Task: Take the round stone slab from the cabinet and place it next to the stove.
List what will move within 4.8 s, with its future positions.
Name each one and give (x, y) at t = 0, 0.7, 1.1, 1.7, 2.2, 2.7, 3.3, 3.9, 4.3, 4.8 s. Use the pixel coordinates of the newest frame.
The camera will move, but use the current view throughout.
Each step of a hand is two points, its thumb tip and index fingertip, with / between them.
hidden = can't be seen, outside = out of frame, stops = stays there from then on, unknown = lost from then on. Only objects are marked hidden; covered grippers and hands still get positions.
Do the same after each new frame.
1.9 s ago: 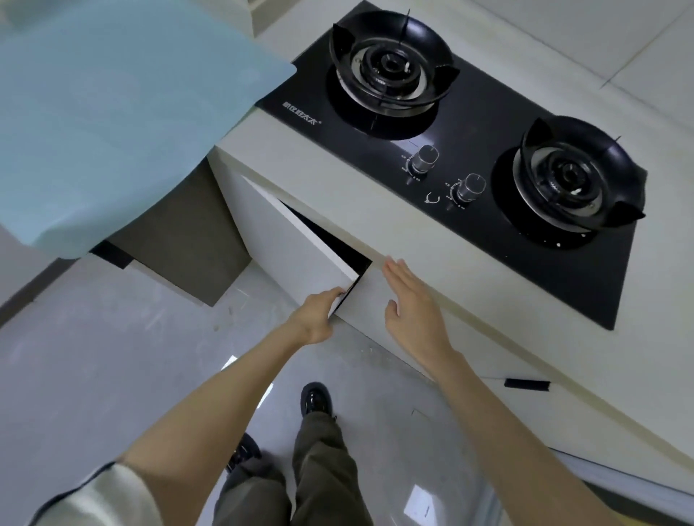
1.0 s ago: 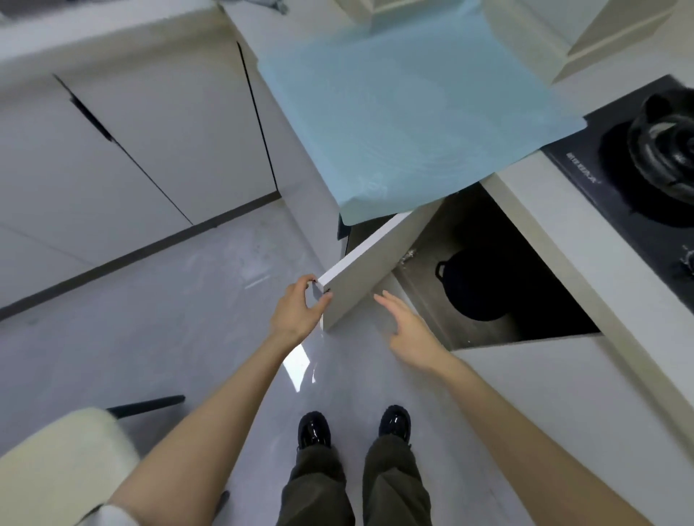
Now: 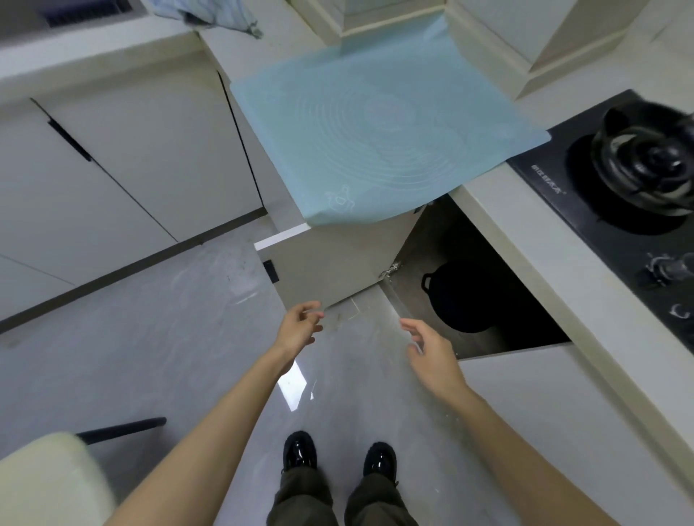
round black stone slab with handles: (464, 296) (464, 296) (464, 296) (459, 301) (455, 302) (432, 310) (432, 308) (425, 314) (424, 329) (433, 468)
left hand: (314, 314)/(319, 305) (399, 293)/(400, 288) (399, 285)/(400, 280) (399, 279)/(402, 276) (386, 286)/(389, 286) (385, 306)/(384, 305) (396, 310)/(399, 310) (386, 307)/(395, 307) (370, 335)/(377, 331) (338, 474)/(317, 500)
right hand: (412, 346)/(400, 321) (434, 325)/(429, 309) (423, 311)/(417, 296) (419, 307)/(418, 287) (416, 311)/(414, 293) (400, 335)/(396, 316) (421, 333)/(416, 313) (428, 360)/(412, 333) (440, 379)/(407, 337) (474, 497)/(406, 458)

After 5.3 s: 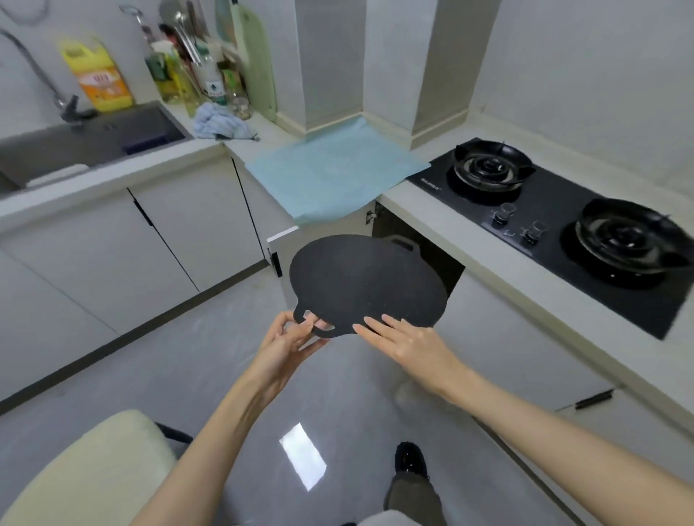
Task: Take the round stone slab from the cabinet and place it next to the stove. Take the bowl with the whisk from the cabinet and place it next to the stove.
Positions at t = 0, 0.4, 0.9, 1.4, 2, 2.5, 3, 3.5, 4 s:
round black stone slab with handles: (368, 284) (496, 264) outside outside outside outside outside stops
left hand: (317, 321)/(305, 327) (453, 298)/(439, 295) (678, 319)/(676, 311) outside outside outside outside (549, 214)/(538, 210) (333, 250)/(330, 243)
right hand: (423, 368)/(371, 334) (557, 377)/(503, 324) outside outside outside outside outside (608, 244)/(587, 230) (429, 227)/(411, 218)

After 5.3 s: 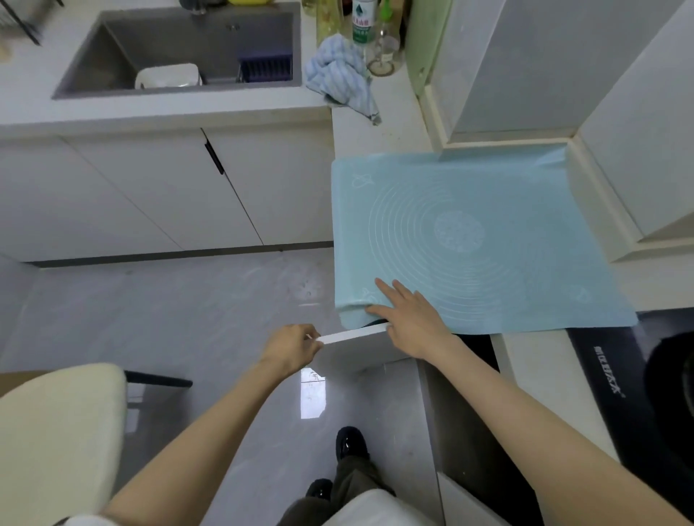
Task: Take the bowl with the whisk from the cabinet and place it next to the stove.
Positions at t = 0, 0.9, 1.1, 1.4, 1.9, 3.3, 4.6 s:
white cabinet door with left hinges: (358, 352) (449, 447) (474, 467) (507, 504) outside (435, 362) (435, 362)
left hand: (316, 340)/(316, 338) outside/(445, 500) outside outside outside outside outside
right hand: (393, 320)/(366, 301) outside outside outside outside outside unknown

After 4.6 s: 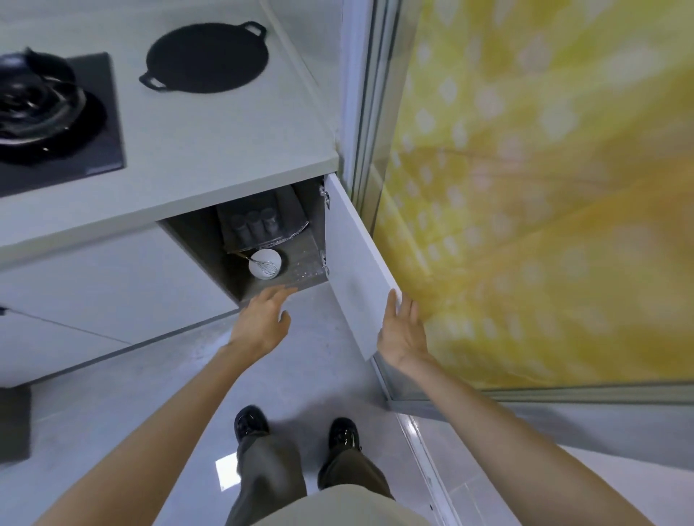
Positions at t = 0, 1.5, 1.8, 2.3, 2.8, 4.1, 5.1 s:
white cabinet door with right hinges: (358, 266) (387, 253) (387, 253) (387, 253) (387, 253) (387, 253) (364, 276)
white bowl with wooden-handled whisk: (265, 264) (265, 264) (265, 264) (264, 265) (266, 264) (271, 275) (232, 238)
left hand: (284, 310)/(293, 284) (234, 275)/(234, 269) (243, 276)/(242, 270) (243, 277)/(242, 271) (245, 287)/(245, 283) (250, 270)/(258, 274) (197, 232)/(206, 237)
right hand: (384, 327)/(397, 287) (273, 274)/(272, 271) (276, 273)/(275, 266) (266, 270)/(267, 262) (268, 271)/(269, 265) (278, 280)/(275, 274) (347, 212)/(347, 213)

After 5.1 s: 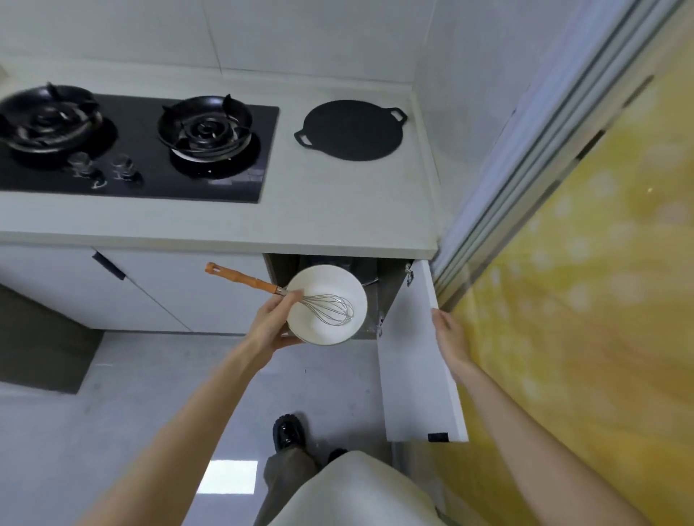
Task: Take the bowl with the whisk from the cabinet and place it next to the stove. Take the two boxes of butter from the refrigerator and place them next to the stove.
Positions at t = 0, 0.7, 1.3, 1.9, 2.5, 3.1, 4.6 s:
white cabinet door with right hinges: (418, 358) (387, 351) (338, 315) (338, 315) hidden hidden hidden
white bowl with wooden-handled whisk: (326, 305) (319, 295) (275, 221) (267, 163) (292, 85) (291, 72) (265, 36)
left hand: (302, 291)/(305, 294) (295, 282)/(298, 288) (258, 213)/(261, 220) (258, 157)/(264, 171) (272, 96)/(272, 107) (278, 94)/(281, 89) (83, 88)/(76, 78)
right hand: (433, 311)/(431, 308) (381, 342)/(400, 315) (326, 219)/(319, 224) (317, 188)/(303, 187) (323, 115)/(318, 121) (313, 102)/(311, 102) (148, 80)/(137, 79)

